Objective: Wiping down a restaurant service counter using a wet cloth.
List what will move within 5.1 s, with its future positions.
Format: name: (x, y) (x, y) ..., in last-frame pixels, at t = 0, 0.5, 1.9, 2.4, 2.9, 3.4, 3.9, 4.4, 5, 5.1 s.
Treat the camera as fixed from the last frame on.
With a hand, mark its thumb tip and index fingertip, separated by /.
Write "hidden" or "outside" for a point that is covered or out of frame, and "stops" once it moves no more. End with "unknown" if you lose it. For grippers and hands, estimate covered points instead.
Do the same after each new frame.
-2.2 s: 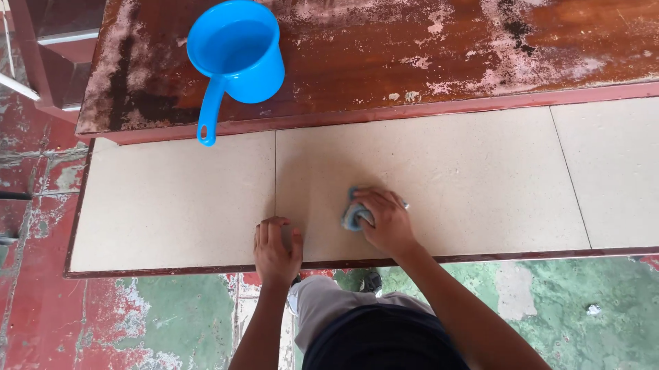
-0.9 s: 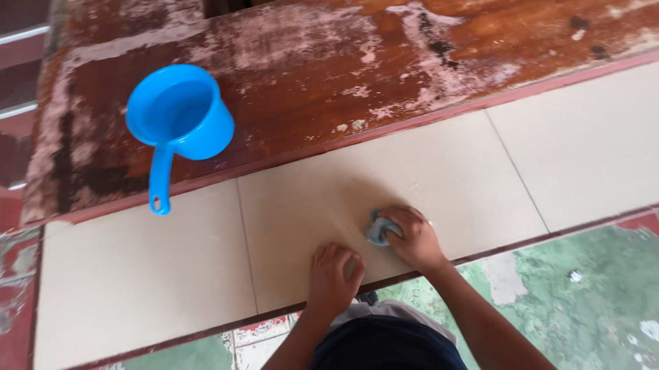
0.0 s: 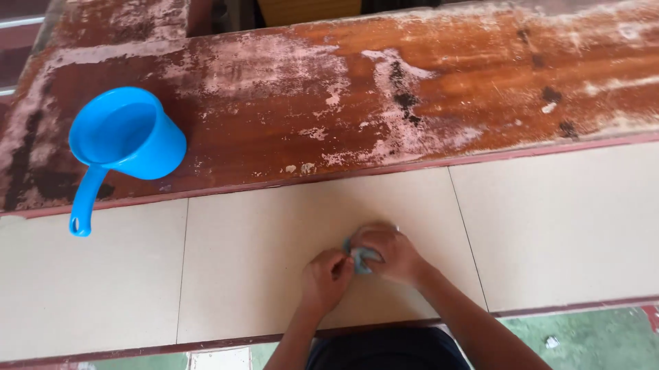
blue and white striped cloth: (362, 257) (374, 259) (361, 218) (354, 220) (351, 219) (329, 244) (328, 215) (343, 228) (322, 221) (324, 223)
left hand: (350, 260)/(344, 264) (349, 257)/(347, 261) (358, 266)/(354, 269) (355, 261)/(339, 234) (335, 226)/(331, 215) (319, 238)/(321, 221) (319, 244)/(313, 195) (329, 230)/(323, 214) (305, 232)/(308, 222) (299, 231)/(305, 210)
right hand: (370, 260)/(358, 246) (382, 262)/(366, 249) (374, 237)/(372, 220) (367, 241)/(375, 214) (357, 238)/(364, 219) (342, 223)/(348, 215) (333, 254)/(336, 224) (360, 231)/(370, 228) (341, 226)/(342, 215) (346, 227)/(348, 211)

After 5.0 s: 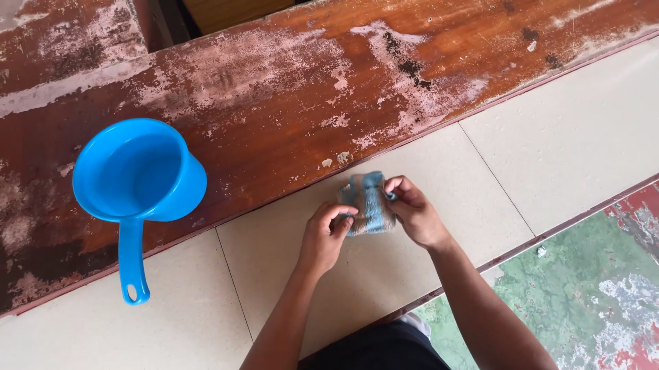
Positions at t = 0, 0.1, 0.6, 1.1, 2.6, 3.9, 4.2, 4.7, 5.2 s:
blue and white striped cloth: (368, 203) (367, 205) (366, 198) (368, 208) (328, 221) (235, 281) (257, 275) (247, 310) (267, 320)
left hand: (352, 221)/(353, 209) (347, 221)/(348, 198) (332, 242)/(336, 220) (316, 271)/(310, 252) (279, 295)/(275, 283) (285, 343)/(253, 337) (284, 343)/(258, 337) (280, 339)/(256, 335) (285, 335)/(262, 336)
right hand: (388, 203)/(387, 192) (388, 203)/(384, 187) (350, 226)/(360, 190) (354, 233)/(362, 224) (337, 224)/(323, 214) (249, 282)/(231, 275) (263, 294)/(259, 264) (269, 309)/(237, 304) (276, 318)/(264, 322)

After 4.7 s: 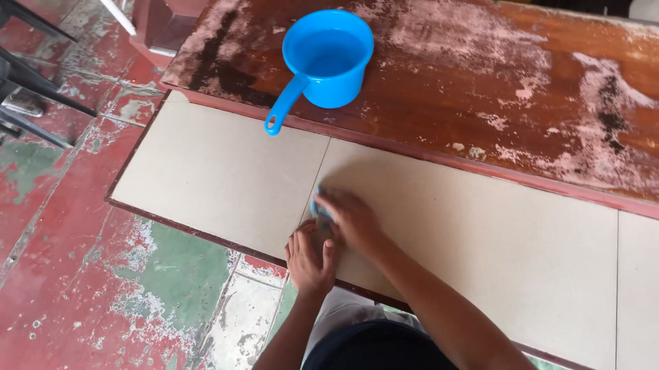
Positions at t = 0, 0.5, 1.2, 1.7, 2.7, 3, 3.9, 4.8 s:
blue and white striped cloth: (321, 207) (328, 224) (383, 204) (407, 199) (406, 208) (433, 221) (324, 189) (343, 164)
left hand: (330, 240)/(316, 225) (334, 242)/(318, 230) (361, 255)/(343, 237) (357, 253)/(342, 238) (365, 265)/(351, 246) (372, 276)/(356, 249) (342, 256)/(321, 226) (338, 247)/(320, 222)
right hand: (334, 221)/(320, 196) (335, 229)/(326, 223) (390, 204)/(386, 196) (416, 200)/(411, 189) (409, 218)/(409, 196) (427, 230)/(425, 204) (330, 200)/(318, 177) (355, 182)/(342, 156)

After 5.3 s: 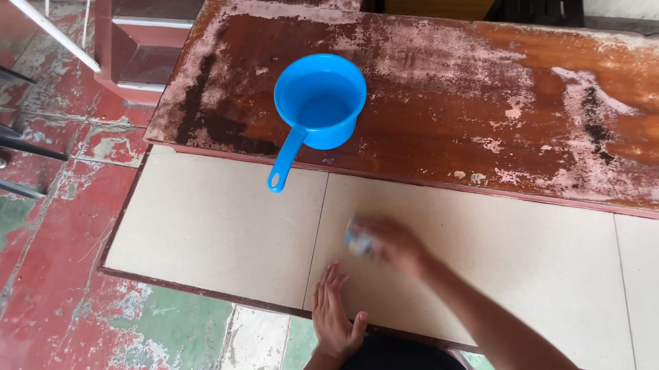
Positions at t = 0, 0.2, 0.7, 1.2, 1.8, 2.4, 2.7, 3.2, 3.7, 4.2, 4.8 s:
blue and white striped cloth: (360, 239) (375, 195) (384, 312) (407, 272) (430, 205) (437, 247) (446, 244) (471, 215) (486, 323) (502, 289) (530, 248)
left hand: (363, 308)/(343, 274) (360, 302)/(341, 269) (384, 305)/(357, 273) (431, 319)/(394, 293) (440, 316)/(416, 302) (441, 315)/(410, 294) (441, 312)/(417, 296) (433, 308)/(414, 296) (510, 325)/(487, 306) (509, 325)/(491, 308) (507, 327)/(486, 310)
right hand: (368, 257)/(353, 236) (382, 204)/(373, 182) (397, 326)/(376, 304) (424, 284)/(408, 266) (437, 217)/(427, 196) (455, 254)/(438, 233) (463, 254)/(455, 227) (483, 226)/(471, 203) (507, 339)/(498, 316) (515, 311)/(507, 284) (537, 261)/(537, 237)

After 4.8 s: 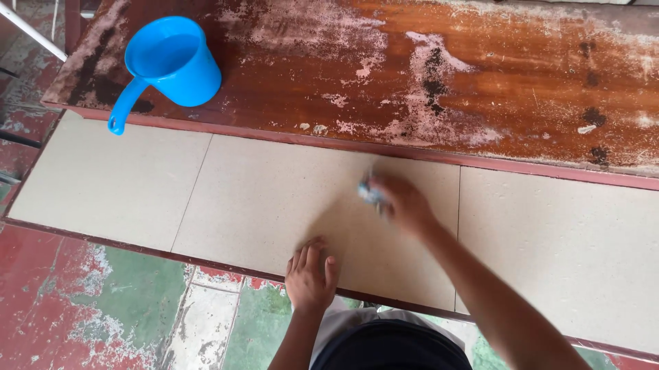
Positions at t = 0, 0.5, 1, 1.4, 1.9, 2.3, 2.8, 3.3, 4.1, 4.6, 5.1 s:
blue and white striped cloth: (372, 191) (404, 178) (404, 269) (435, 170) (430, 178) (352, 163) (225, 151) (207, 165) (257, 173) (400, 197) (439, 230)
left hand: (331, 256)/(324, 245) (383, 269)/(363, 237) (389, 272)/(370, 244) (388, 272)/(369, 244) (368, 247)/(360, 235) (320, 227)/(323, 222) (192, 197)/(201, 193) (187, 196)/(192, 185) (250, 210)/(250, 180) (397, 247)/(397, 201) (434, 285)/(439, 234)
right hand: (382, 205)/(373, 180) (409, 188)/(405, 165) (408, 293)/(411, 260) (437, 182)/(443, 162) (429, 187)/(442, 168) (353, 177)/(363, 156) (228, 165)/(230, 143) (209, 185)/(211, 160) (250, 194)/(262, 173) (384, 218)/(403, 201) (418, 253)/(444, 232)

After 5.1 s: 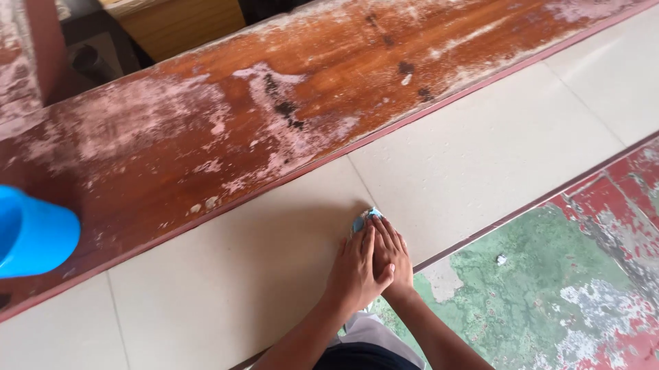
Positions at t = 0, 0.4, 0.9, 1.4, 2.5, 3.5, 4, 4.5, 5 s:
blue and white striped cloth: (367, 221) (291, 259) outside (200, 369) (339, 289) outside outside outside (152, 362)
left hand: (391, 267)/(368, 225) (307, 306)/(287, 280) outside outside (357, 334)/(327, 314) outside outside outside outside
right hand: (363, 249)/(371, 219) (295, 282)/(295, 253) outside/(133, 369) outside/(200, 363) (345, 306)/(340, 277) outside outside outside (169, 359)/outside

